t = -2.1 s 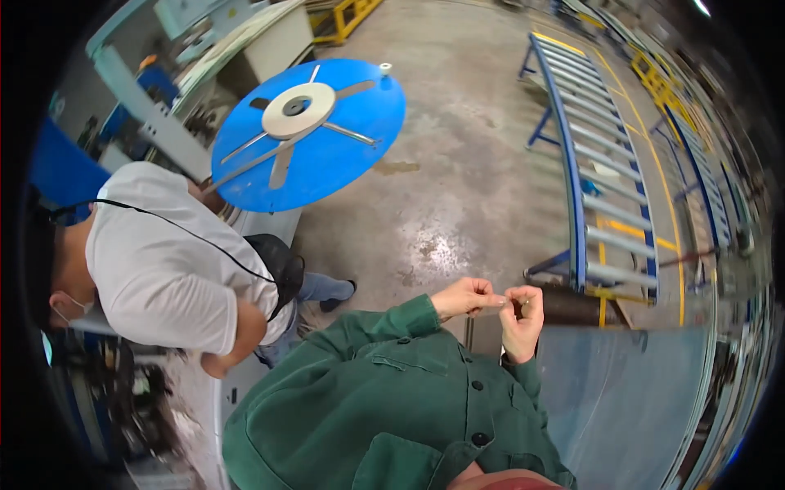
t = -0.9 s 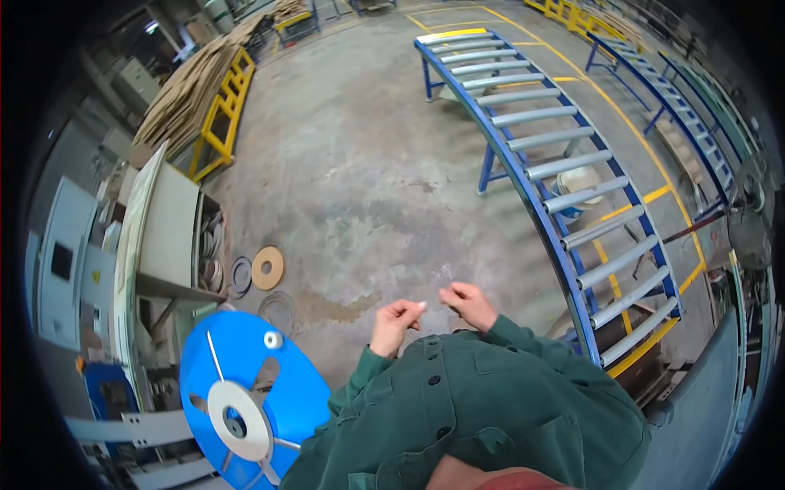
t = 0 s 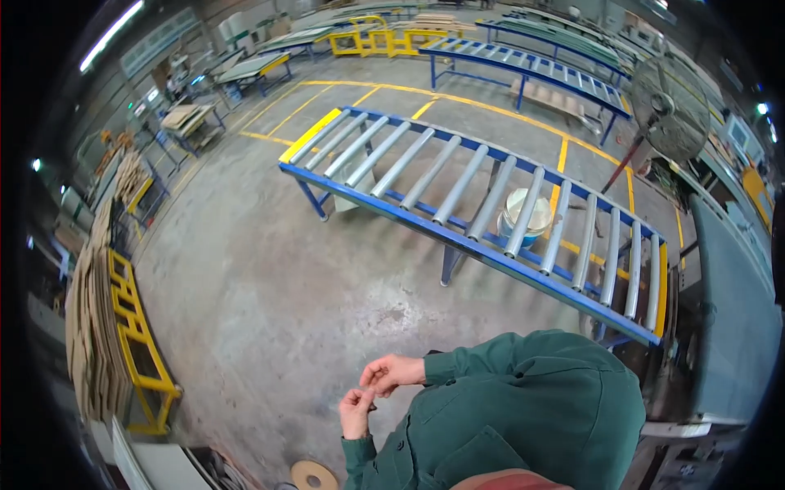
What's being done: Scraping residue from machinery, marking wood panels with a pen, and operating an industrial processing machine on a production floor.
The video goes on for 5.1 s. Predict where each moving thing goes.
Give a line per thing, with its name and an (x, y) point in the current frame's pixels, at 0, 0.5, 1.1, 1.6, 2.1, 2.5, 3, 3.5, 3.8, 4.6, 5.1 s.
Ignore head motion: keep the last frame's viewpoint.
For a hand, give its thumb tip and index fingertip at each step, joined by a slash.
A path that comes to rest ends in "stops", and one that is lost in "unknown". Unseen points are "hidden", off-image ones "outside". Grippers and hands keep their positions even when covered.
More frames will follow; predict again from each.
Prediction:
left hand: (368, 392)/(368, 400) (267, 330)/(274, 338) (189, 369)/(196, 368) (162, 368)/(166, 368) (134, 376)/(137, 375) (116, 392)/(120, 392) (141, 401)/(144, 403) (154, 416)/(154, 417) (159, 422)/(159, 422) (174, 427)/(174, 431) (132, 422)/(134, 420)
right hand: (374, 391)/(364, 386) (264, 327)/(256, 325) (206, 333)/(204, 336) (255, 279)/(259, 279) (150, 323)/(152, 325) (169, 333)/(170, 334) (148, 364)/(155, 366) (145, 366)/(151, 366) (154, 358)/(158, 358) (151, 355)/(154, 356) (141, 362)/(144, 364)

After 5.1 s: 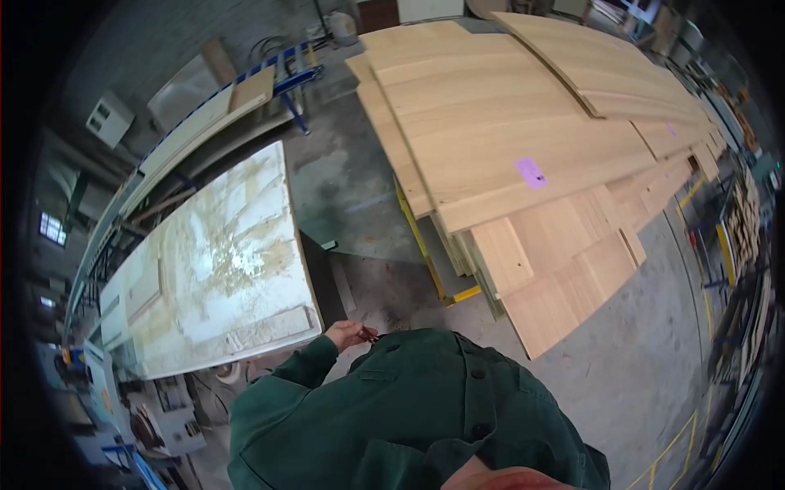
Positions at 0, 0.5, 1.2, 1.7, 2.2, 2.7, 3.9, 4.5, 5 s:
beige face mask with red ear loops: hidden (359, 298) (391, 253) (379, 215) (369, 169) (340, 137) (392, 17) outside outside
left hand: (359, 325)/(365, 330) (337, 268)/(343, 269) (383, 219)/(381, 226) (383, 204)/(380, 198) (376, 153)/(375, 149) (348, 125)/(348, 124) (387, 13)/(388, 13) outside outside
right hand: (503, 340)/(500, 337) (462, 326)/(456, 325) (432, 279)/(423, 281) (420, 238)/(426, 233) (426, 228)/(435, 223) (374, 183)/(382, 184) (398, 14)/(402, 15) outside outside

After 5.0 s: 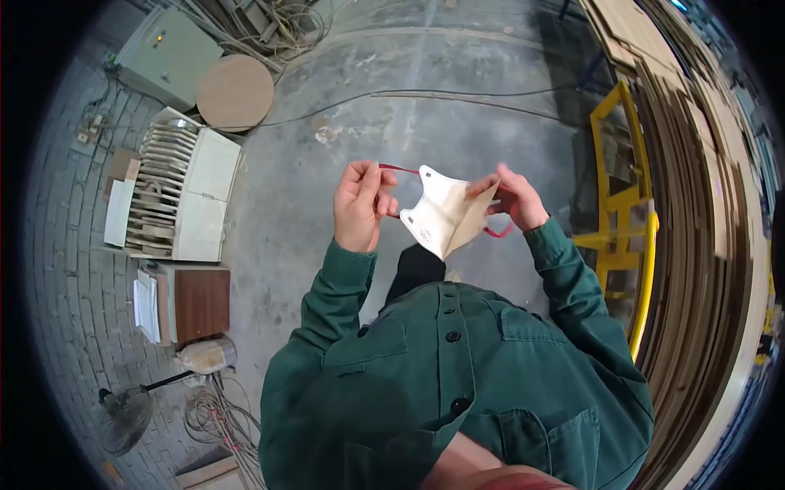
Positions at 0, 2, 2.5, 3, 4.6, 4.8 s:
beige face mask with red ear loops: (448, 214) hidden hidden outside hidden hidden

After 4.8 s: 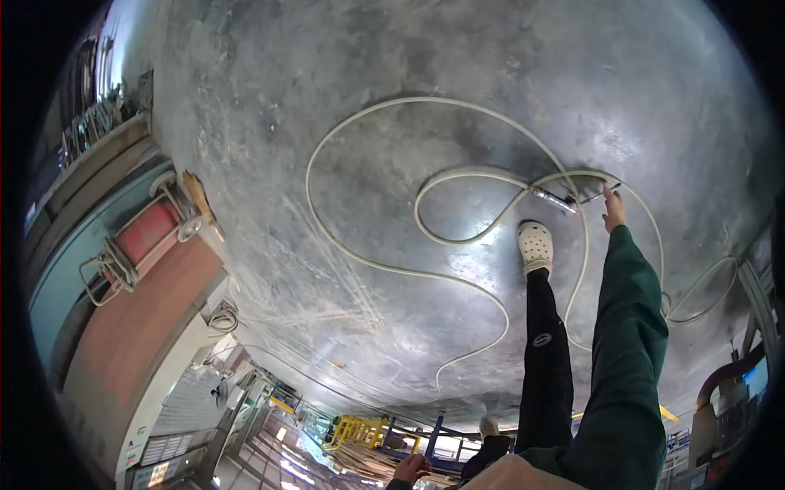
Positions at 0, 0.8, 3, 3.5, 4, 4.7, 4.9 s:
metal air blow gun with hose: (581, 202) outside hidden hidden (278, 445) (328, 461) (328, 466)
left hand: (427, 462)/(424, 460) outside/(307, 474) outside outside outside (340, 478)/(336, 476) (344, 485)/(341, 484)
right hand: (606, 184)/(611, 190) outside unknown

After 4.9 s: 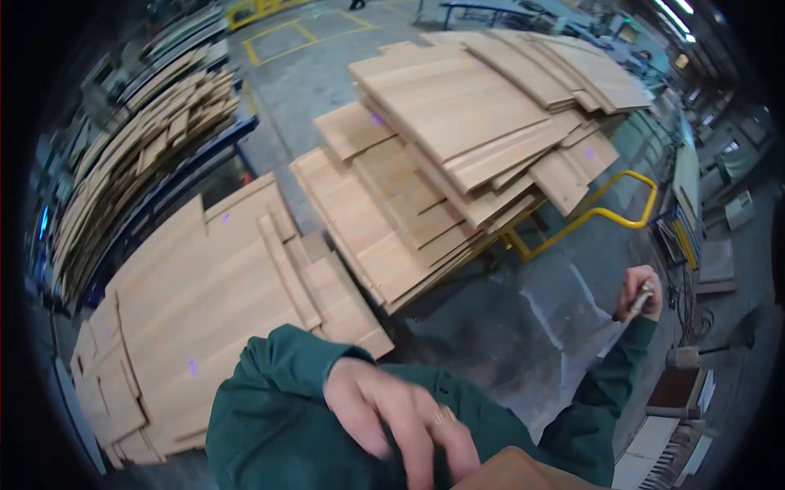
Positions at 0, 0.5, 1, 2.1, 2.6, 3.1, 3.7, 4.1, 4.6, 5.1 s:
metal air blow gun with hose: (638, 305) (611, 338) (411, 290) (520, 289) (619, 267) (648, 251) (681, 298) (695, 193) (675, 146) (649, 133)
left hand: (389, 487)/outside outside (334, 241)/(328, 247) (382, 280)/(361, 281) (414, 265)/(386, 267) (525, 272)/(521, 276) (637, 297)/(628, 301) (657, 255)/(652, 256) (663, 192)/(659, 192) (660, 178)/(655, 178)
right hand: (657, 290)/(630, 298) (630, 327)/(611, 337) (421, 301)/(432, 291) (522, 288)/(526, 293) (625, 268)/(623, 273) (653, 251)/(652, 256) (678, 291)/(680, 301) (693, 193)/(695, 198) (674, 145)/(675, 150) (650, 131)/(648, 135)

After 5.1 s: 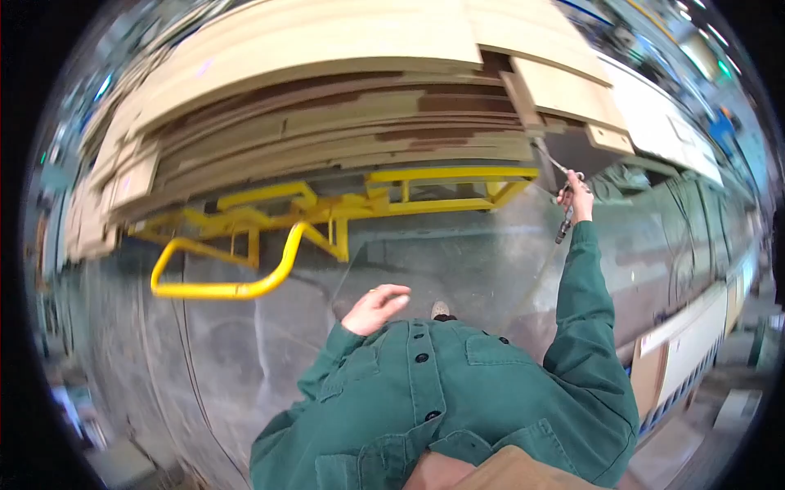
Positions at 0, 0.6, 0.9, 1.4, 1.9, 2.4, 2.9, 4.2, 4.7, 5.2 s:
metal air blow gun with hose: (570, 178) (401, 143) (444, 122) (431, 128) (668, 192) (670, 182) (600, 158) outside outside (651, 134)
left hand: (400, 301)/(403, 291) (384, 333)/(380, 326) (368, 343)/(366, 336) (375, 309)/(370, 302) (433, 215)/(429, 208) (551, 153)/(529, 159) (511, 186)/(510, 190) (548, 282)/(545, 285) (570, 248)/(568, 252) (604, 197)/(597, 197)
right hand: (570, 173)/(566, 185) (396, 146)/(401, 155) (446, 124)/(449, 133) (446, 129)/(451, 137) (663, 191)/(662, 203) (667, 183)/(665, 189) (595, 155)/(597, 163) outside outside (657, 138)/(651, 139)

